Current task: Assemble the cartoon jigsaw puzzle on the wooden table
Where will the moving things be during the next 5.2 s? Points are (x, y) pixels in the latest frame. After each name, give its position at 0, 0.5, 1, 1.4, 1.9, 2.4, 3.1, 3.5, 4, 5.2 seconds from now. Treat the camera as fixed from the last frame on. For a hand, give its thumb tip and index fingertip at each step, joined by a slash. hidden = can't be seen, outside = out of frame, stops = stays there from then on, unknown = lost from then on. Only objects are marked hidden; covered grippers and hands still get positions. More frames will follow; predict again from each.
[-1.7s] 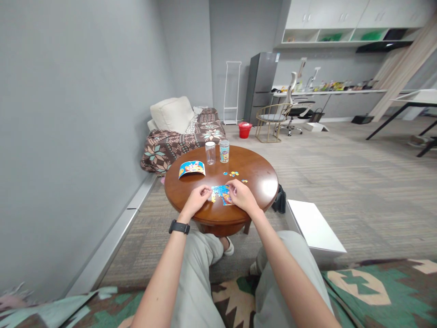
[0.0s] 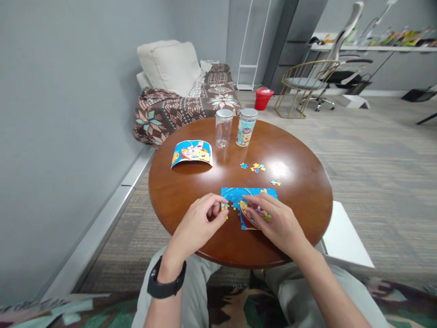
yellow edge puzzle piece: (225, 211) (227, 213) (227, 215) (227, 217) (227, 217) (226, 219) stops
left hand: (226, 210)/(227, 209) (227, 213)/(230, 209) (225, 210)/(229, 209) (226, 210)/(229, 210) (226, 210)/(228, 210) (219, 215)/(224, 220) (223, 224)/(222, 222) (217, 222)/(228, 220) (218, 222)/(228, 220) (216, 221)/(223, 219)
right hand: (248, 209)/(240, 201) (253, 210)/(236, 202) (253, 210)/(246, 212) (251, 209)/(248, 211) (251, 209)/(240, 206) (235, 217)/(224, 220) (230, 222)/(223, 224) (232, 230)/(227, 234) (232, 232)/(224, 236) (230, 229)/(223, 230)

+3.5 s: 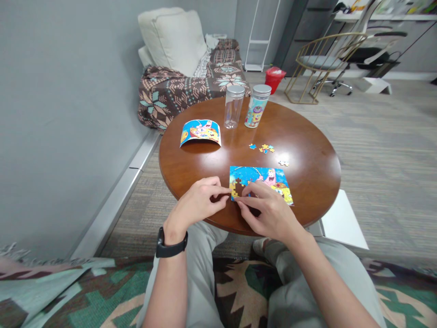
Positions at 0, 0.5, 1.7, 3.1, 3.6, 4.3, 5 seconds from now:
left hand: (225, 196)/(235, 195) (225, 196)/(235, 195) (224, 195)/(230, 194) (224, 185)/(228, 180) stops
right hand: (240, 202)/(234, 206) (239, 204)/(231, 208) (238, 201)/(231, 202) (285, 164)/(283, 162) (289, 169)/(277, 159) (267, 241)/(257, 229) (251, 149)/(251, 149)

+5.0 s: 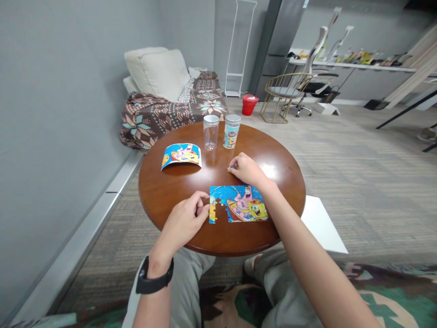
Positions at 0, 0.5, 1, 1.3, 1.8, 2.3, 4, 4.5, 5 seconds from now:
blue puzzle piece: (230, 169) (251, 173) hidden hidden hidden hidden (250, 174) stops
left hand: (207, 205)/(209, 204) (207, 205)/(208, 204) (212, 211)/(216, 208) (212, 209)/(213, 203) (212, 209)/(213, 203) (209, 207)/(213, 204) (213, 203)/(208, 200) outside/(384, 324) outside/(335, 318)
right hand: (230, 169)/(230, 168) (251, 171)/(248, 171) (245, 174)/(238, 170) (244, 174)/(239, 170) (243, 174)/(240, 176) (243, 174)/(243, 175) outside outside outside/(328, 312)

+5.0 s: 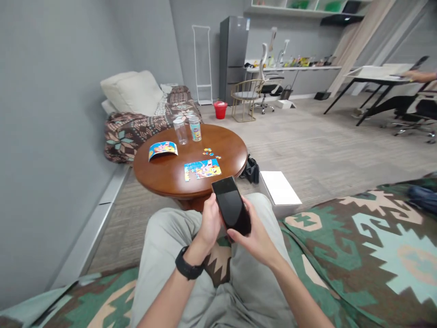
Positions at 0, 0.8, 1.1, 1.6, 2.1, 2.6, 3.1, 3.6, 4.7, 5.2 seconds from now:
black smartphone: (231, 206) (234, 209) (231, 210) (228, 211) (227, 211) (239, 212) hidden hidden hidden hidden
left hand: (218, 192)/(232, 189) (218, 199)/(231, 192) (215, 198)/(228, 192) (212, 197)/(225, 190) (214, 199)/(223, 193) (217, 194)/(233, 197) (185, 171)/(188, 168) (186, 173)/(188, 167) (191, 171)/(189, 166) (192, 161)/(191, 161)
right hand: (232, 226)/(239, 197) (253, 213)/(244, 200) (249, 214)/(241, 202) (245, 212)/(235, 203) (243, 211)/(240, 210) (251, 207)/(248, 204) unknown

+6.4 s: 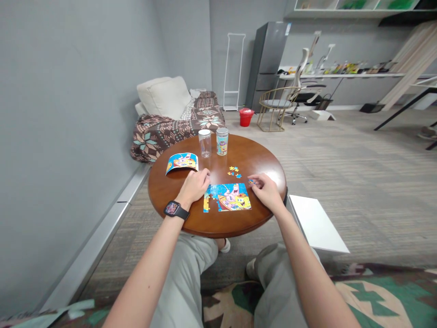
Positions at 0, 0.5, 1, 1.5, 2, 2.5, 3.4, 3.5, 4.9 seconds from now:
blue and orange puzzle piece: (252, 181) (224, 193) (231, 190) (244, 171) (245, 175) (246, 179) stops
yellow and blue puzzle piece: (236, 169) (236, 169) (236, 169) (236, 169) (236, 170) (212, 191) (211, 198) stops
left hand: (207, 176)/(210, 178) (208, 177)/(210, 179) (207, 179)/(211, 179) (207, 180)/(210, 179) (205, 180)/(209, 179) (204, 180)/(207, 180) (204, 181)/(208, 181) (205, 180)/(208, 180) (209, 209)/(214, 201)
right hand: (252, 183)/(247, 180) (227, 196)/(223, 195) (234, 190)/(230, 189) (246, 172)/(242, 169) (237, 172)/(237, 171) (216, 192)/(213, 194) (213, 195)/(212, 195) (213, 193)/(212, 194) (226, 181)/(221, 186)

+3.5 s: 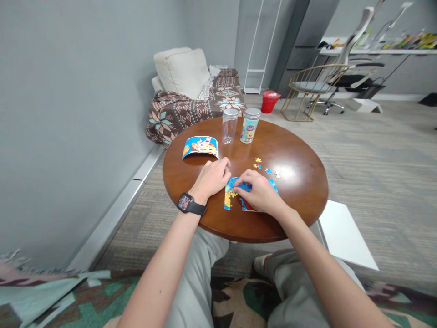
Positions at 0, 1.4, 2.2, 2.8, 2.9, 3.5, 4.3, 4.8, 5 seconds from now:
left hand: (226, 170)/(230, 170) (231, 205)/(237, 196) (231, 206)/(236, 193) (229, 203)/(234, 191) (228, 203)/(234, 192) (227, 203)/(233, 192) (227, 203)/(233, 190) (226, 202)/(232, 190) (226, 202)/(231, 193)
right hand: (235, 187)/(234, 188) (254, 175)/(247, 179) (252, 176)/(247, 180) (235, 194)/(234, 192) (233, 194)/(235, 194) (233, 191)/(231, 193) (288, 162)/(284, 164) (279, 169)/(277, 168) (277, 168)/(278, 169)

